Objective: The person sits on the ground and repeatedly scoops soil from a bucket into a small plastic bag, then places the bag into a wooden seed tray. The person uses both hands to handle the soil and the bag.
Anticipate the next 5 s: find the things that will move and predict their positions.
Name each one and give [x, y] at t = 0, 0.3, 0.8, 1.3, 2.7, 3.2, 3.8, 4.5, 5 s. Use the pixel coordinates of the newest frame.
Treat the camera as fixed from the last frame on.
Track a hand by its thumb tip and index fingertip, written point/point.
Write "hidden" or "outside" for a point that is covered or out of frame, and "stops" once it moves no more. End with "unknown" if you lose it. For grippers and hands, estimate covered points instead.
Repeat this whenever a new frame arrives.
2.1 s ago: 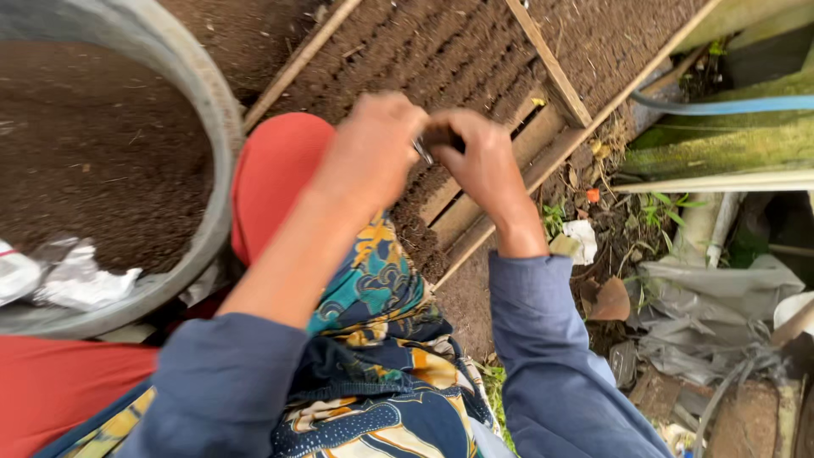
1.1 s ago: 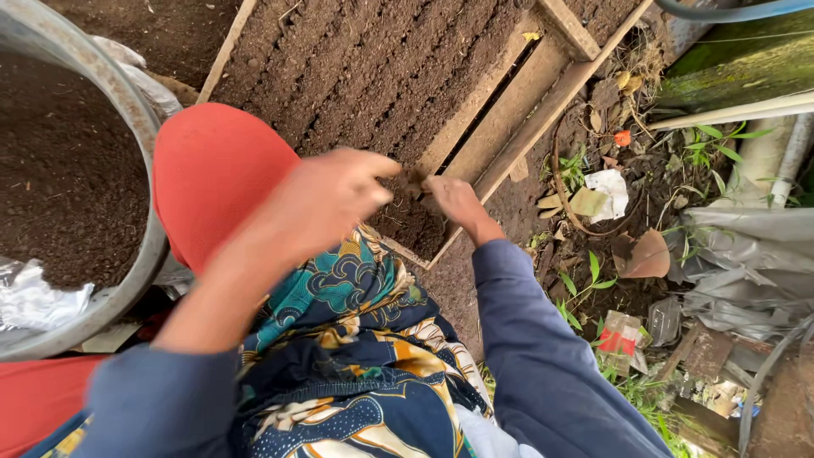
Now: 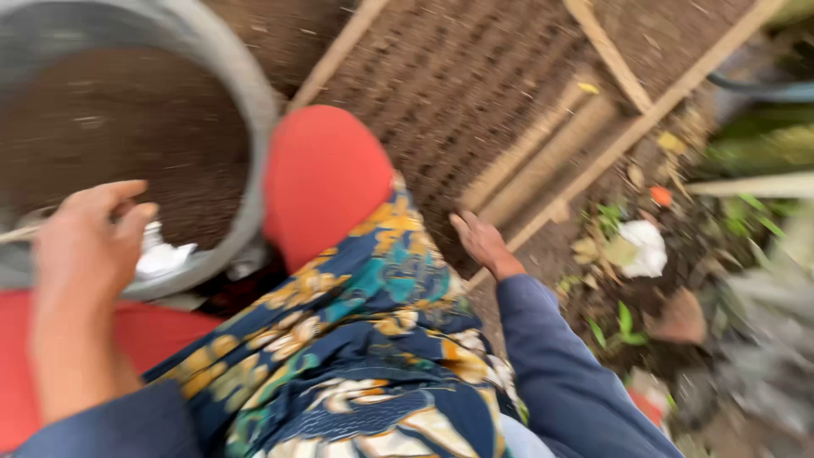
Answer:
small clear plastic seedling bag: hidden hidden [123, 190] [109, 173] [133, 175] [147, 180] [165, 177] [157, 174] [396, 78]
left hand: [147, 211]/[143, 188] [175, 224]/[144, 204] [105, 184]/[105, 183] [77, 166]/[91, 166] [141, 181]/[139, 156] [179, 186]/[176, 168] [186, 186]/[179, 160] [208, 185]/[197, 156] [362, 94]/[396, 63]
right hand: [454, 220]/[462, 229] [459, 189]/[467, 181] [103, 178]/[109, 149] [114, 187]/[120, 175] [158, 174]/[142, 175] [156, 157]/[140, 161] [95, 77]/[115, 104] [117, 198]/[79, 165] [395, 95]/[376, 64]

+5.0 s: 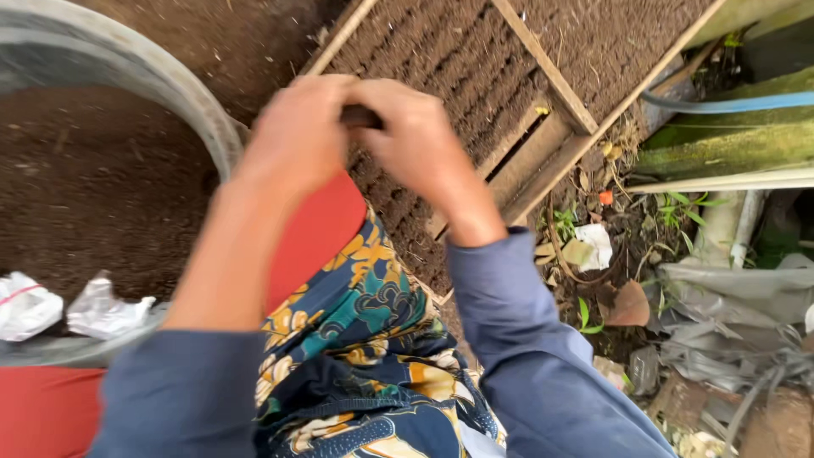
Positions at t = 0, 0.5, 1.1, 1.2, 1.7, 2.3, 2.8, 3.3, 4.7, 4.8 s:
small clear plastic seedling bag: hidden hidden hidden hidden [111, 283] [109, 265] [62, 264] [82, 272] [86, 216] [90, 213]
left hand: [326, 133]/[357, 100] [423, 250]/[433, 236] [444, 214]/[448, 217] [411, 177]/[419, 173] [109, 287]/[107, 286] [85, 244]/[97, 247] [58, 261]/[76, 274] [52, 272]/[76, 265] [126, 233]/[121, 225] [119, 230]/[117, 215]
right hand: [361, 136]/[341, 109] [435, 235]/[436, 220] [436, 228]/[438, 223] [434, 200]/[437, 189] [105, 216]/[92, 211] [85, 255]/[89, 233] [67, 291]/[73, 283] [120, 244]/[125, 219] [98, 215]/[75, 191] [128, 245]/[137, 220]

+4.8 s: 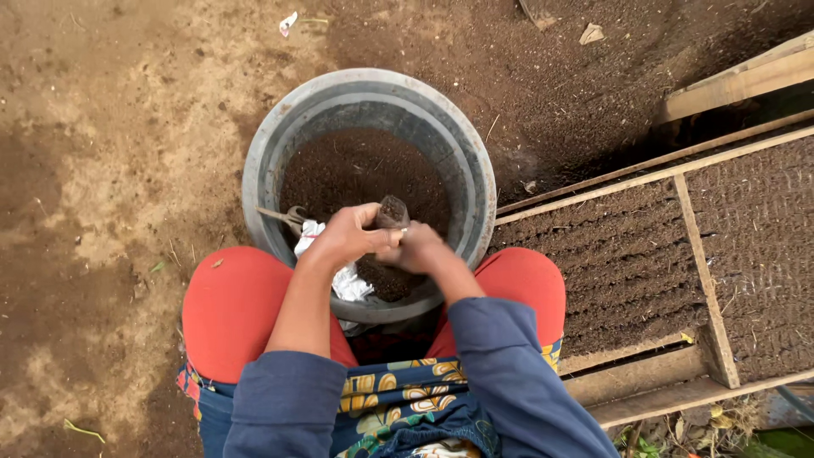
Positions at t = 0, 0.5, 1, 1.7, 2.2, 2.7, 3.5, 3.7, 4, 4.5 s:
small clear plastic seedling bag: [393, 214] [398, 230] [396, 232] [587, 375] hidden hidden hidden hidden hidden hidden
small clear plastic seedling bag: hidden hidden hidden hidden hidden hidden [365, 246] [376, 236] [374, 232] [335, 226]
left hand: [404, 233]/[399, 222] [414, 247]/[407, 220] [410, 260]/[412, 242] [561, 386]/[566, 379] [526, 415]/[534, 402] [470, 235]/[467, 237] [364, 222]/[363, 221] [368, 215]/[369, 220] [375, 225]/[372, 235] [320, 219]/[337, 226]
right hand: [385, 242]/[393, 230] [428, 152]/[424, 185] [399, 252]/[399, 225] [582, 383]/[588, 374] [533, 383]/[538, 373] [567, 336]/[572, 336] [370, 231]/[374, 218] [376, 222]/[379, 217] [364, 241]/[377, 240] [325, 225]/[337, 218]

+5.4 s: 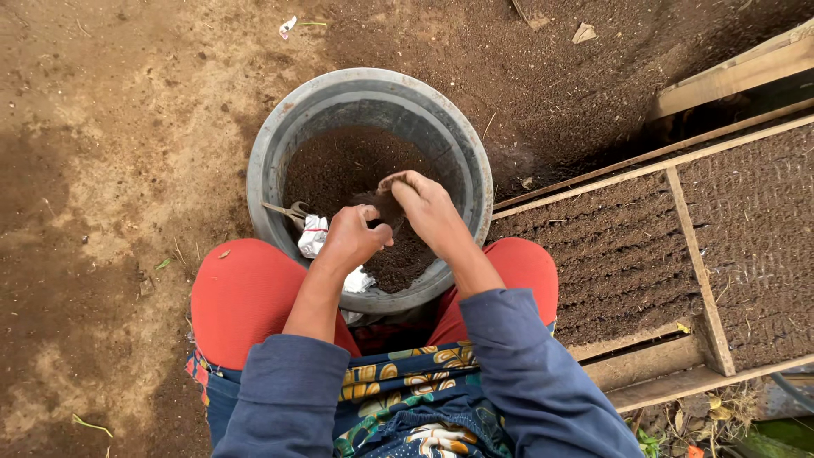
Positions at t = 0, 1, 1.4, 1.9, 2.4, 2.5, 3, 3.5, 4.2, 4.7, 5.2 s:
small clear plastic seedling bag: [378, 219] [393, 220] [399, 223] [509, 217] [591, 395] [568, 404] hidden hidden hidden hidden hidden
left hand: [388, 227]/[386, 218] [404, 237]/[398, 213] [412, 242]/[402, 210] [413, 239]/[413, 189] [579, 394]/[585, 391] [548, 410]/[556, 404] [561, 427]/[559, 422] [416, 241]/[417, 230] [339, 239]/[340, 228] [359, 232]/[355, 231] [345, 234]/[350, 229]
right hand: [396, 188]/[382, 189] [422, 173]/[415, 188] [399, 177]/[401, 204] [506, 232]/[509, 203] [587, 398]/[593, 386] [569, 410]/[571, 398] [544, 375]/[550, 368] [541, 369]/[548, 359] [374, 222]/[380, 226] [361, 236]/[365, 222] [352, 249]/[361, 245]

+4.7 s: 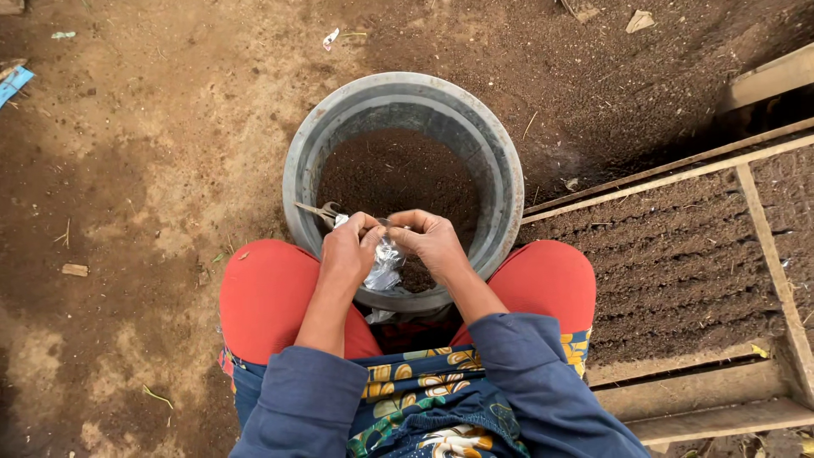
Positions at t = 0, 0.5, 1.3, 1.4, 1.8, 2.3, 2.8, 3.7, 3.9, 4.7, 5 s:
small clear plastic seedling bag: [385, 242] [381, 241] [400, 245] [406, 247] [412, 241] [410, 233] [414, 221] [494, 217] [656, 276] hidden hidden
left hand: [384, 229]/[381, 228] [367, 230]/[373, 225] [389, 231]/[400, 232] [399, 235]/[409, 233] [416, 240]/[411, 226] [409, 235]/[413, 209] [433, 233]/[426, 216] [467, 239]/[464, 197] [603, 274]/[621, 248] [668, 387]/[670, 381] [482, 222]/[486, 213]
right hand: [385, 233]/[390, 219] [376, 245]/[386, 241] [405, 207]/[408, 202] [420, 182]/[415, 186] [423, 185]/[412, 194] [430, 240]/[418, 227] [425, 234]/[419, 224] [494, 226]/[499, 214] [651, 286]/[664, 262] [579, 371]/[581, 372] [609, 354]/[609, 351]

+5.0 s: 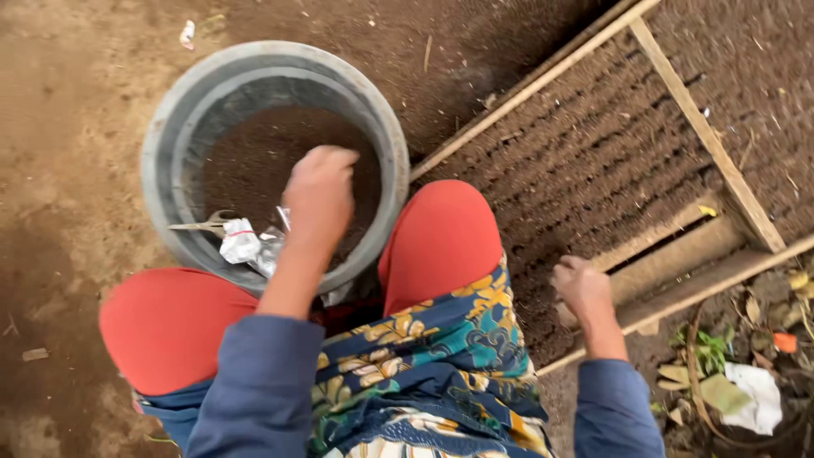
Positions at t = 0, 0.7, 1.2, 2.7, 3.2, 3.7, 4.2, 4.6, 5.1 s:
small clear plastic seedling bag: [285, 218] [296, 208] [320, 220] [319, 225] [329, 221] [327, 206] [325, 199] [336, 207] [330, 212]
left hand: [361, 184]/[361, 173] [262, 217]/[254, 204] [274, 219]/[268, 205] [274, 222]/[284, 216] [290, 224]/[293, 211] [296, 224]/[292, 196] [311, 215]/[305, 199] [316, 220]/[311, 199] [326, 225]/[321, 205]
right hand: [558, 269]/[560, 265] [268, 182]/[270, 201] [279, 199]/[278, 202] [283, 196]/[293, 192] [263, 172]/[260, 183] [310, 212]/[298, 204] [323, 203]/[318, 182] [289, 151]/[292, 172] [252, 199]/[252, 200]

